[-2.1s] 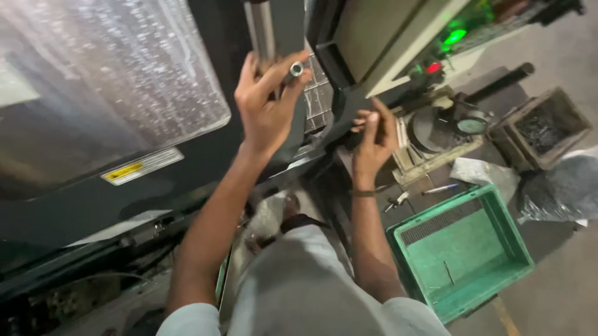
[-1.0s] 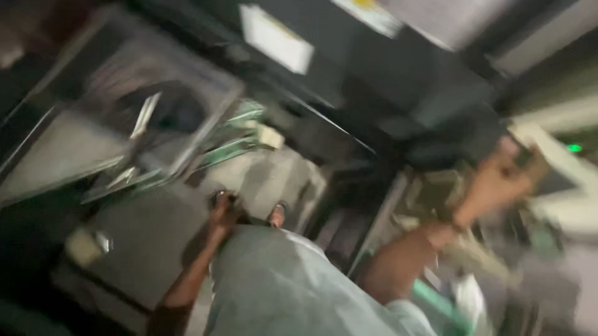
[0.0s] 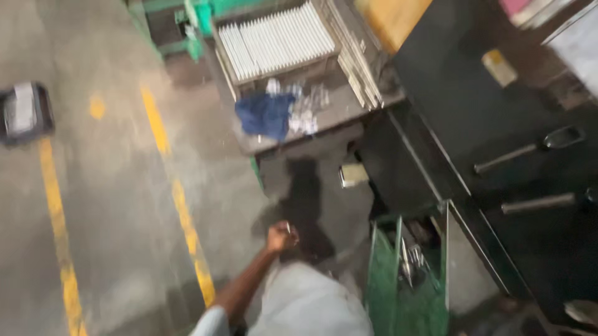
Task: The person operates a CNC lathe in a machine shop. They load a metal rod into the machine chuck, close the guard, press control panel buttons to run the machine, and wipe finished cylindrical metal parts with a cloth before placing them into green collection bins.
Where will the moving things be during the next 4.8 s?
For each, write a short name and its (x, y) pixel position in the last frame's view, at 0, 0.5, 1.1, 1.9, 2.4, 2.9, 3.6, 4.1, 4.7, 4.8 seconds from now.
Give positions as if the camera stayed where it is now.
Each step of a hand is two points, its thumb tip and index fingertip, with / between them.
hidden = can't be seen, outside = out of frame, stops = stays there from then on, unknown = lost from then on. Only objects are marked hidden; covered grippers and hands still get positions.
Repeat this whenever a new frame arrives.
short hollow steel cylinder: (288, 229) (317, 218) (322, 228) (334, 235) (333, 236) (319, 235) (325, 245) (321, 231) (329, 222) (332, 217)
thin file with black handle: (416, 313) (363, 249) (348, 265) (353, 265) (353, 267) (351, 273) (357, 273) hidden hidden hidden
left hand: (300, 218)/(298, 214) (323, 205)/(322, 202) (331, 223)/(325, 215) (340, 230)/(336, 224) (340, 230)/(336, 228) (324, 234)/(327, 231) (328, 245)/(332, 243) (331, 233)/(330, 221) (341, 228)/(338, 217) (346, 220)/(339, 215)
right hand: (444, 291)/(488, 317) (361, 271)/(369, 251) (349, 276)/(353, 266) (352, 277)/(355, 266) (352, 280)/(358, 269) (351, 282)/(353, 270) (358, 282)/(357, 273) (463, 305)/(476, 306) (463, 307)/(464, 309) (456, 291)/(457, 294)

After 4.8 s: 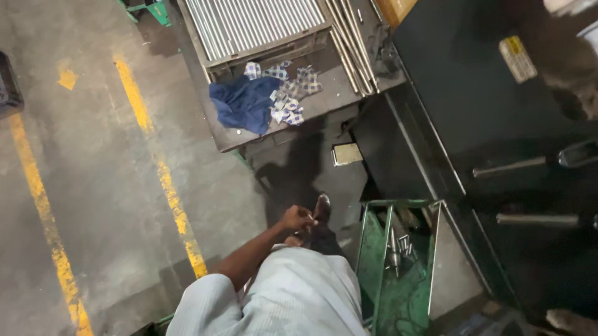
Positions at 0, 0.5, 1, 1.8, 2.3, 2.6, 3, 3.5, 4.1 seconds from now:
short hollow steel cylinder: (309, 217) (324, 171) (244, 127) (214, 40) (249, 63) (236, 66) (249, 65) (243, 63) (252, 67)
small flat metal gauge: hidden hidden (276, 97) (282, 86) (253, 60) (253, 57) (254, 68) (253, 61) (255, 69)
left hand: (323, 222)/(317, 214) (335, 169)/(334, 169) (238, 128)/(249, 121) (208, 47)/(217, 37) (254, 70)/(258, 64) (238, 72)/(240, 66) (253, 77)/(257, 71) (250, 67)/(256, 68) (252, 73)/(258, 73)
right hand: (433, 292)/(434, 293) (404, 196)/(402, 196) (273, 100)/(273, 87) (280, 87)/(284, 78) (256, 58)/(250, 46) (259, 51)/(254, 38) (255, 65)/(247, 53) (252, 58)/(246, 51) (260, 63)/(255, 57)

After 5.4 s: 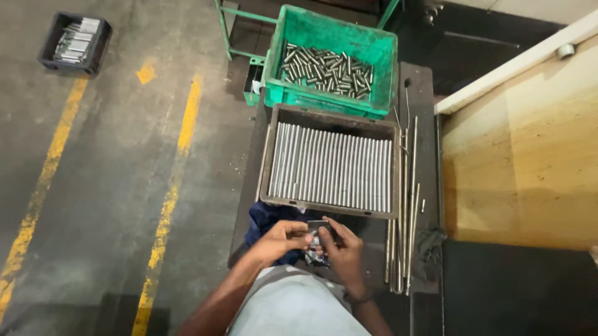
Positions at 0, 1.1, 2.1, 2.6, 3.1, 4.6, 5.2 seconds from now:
short hollow steel cylinder: (312, 227) (276, 225) (299, 189) (297, 185) (297, 180) (298, 175) (303, 177)
small flat metal gauge: (319, 231) (330, 244) hidden hidden hidden hidden hidden
left hand: (310, 240)/(315, 236) (269, 224)/(282, 224) (298, 194)/(273, 169) (295, 195)/(279, 172) (295, 195)/(284, 177) (301, 185)/(284, 166) (268, 211)/(254, 200)
right hand: (321, 231)/(323, 219) (339, 239)/(340, 237) (302, 177)/(306, 170) (294, 183)/(298, 172) (295, 182)/(299, 171) (296, 163)/(298, 159) (301, 164)/(301, 158)

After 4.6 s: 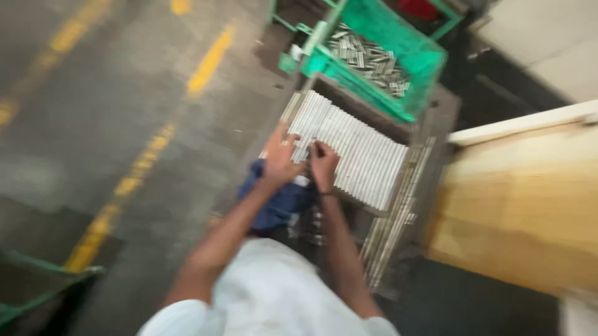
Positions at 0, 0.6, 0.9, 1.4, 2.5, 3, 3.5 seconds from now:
left hand: (308, 162)/(299, 137) (268, 175)/(258, 159) (270, 176)/(260, 154) (271, 179)/(262, 154) (278, 199)/(283, 186) (291, 207)/(293, 192) (284, 202)/(289, 190)
right hand: (312, 139)/(314, 136) (315, 142)/(316, 137) (319, 171)/(327, 169) (284, 192)/(295, 204) (258, 296)/(256, 295) outside outside

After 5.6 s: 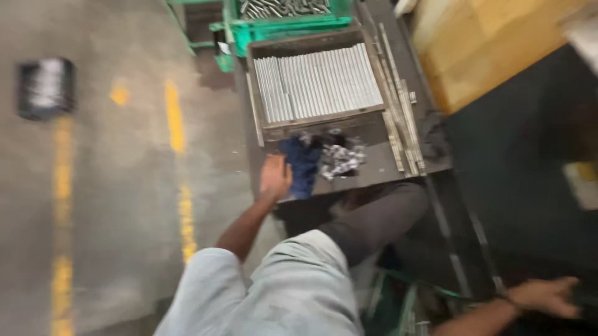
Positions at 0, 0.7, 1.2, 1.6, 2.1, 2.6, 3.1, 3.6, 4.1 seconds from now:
right hand: outside (597, 276)/(592, 292) (591, 276)/(589, 296) (594, 278)/(592, 298) (594, 276)/(594, 298) (591, 276)/(593, 297) (590, 275)/(591, 295) stops

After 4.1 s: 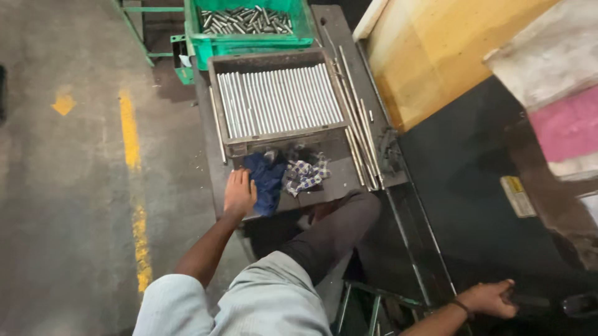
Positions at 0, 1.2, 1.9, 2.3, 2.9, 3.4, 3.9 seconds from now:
right hand: (524, 277)/(524, 295) (523, 275)/(516, 290) (525, 269)/(513, 283) unknown

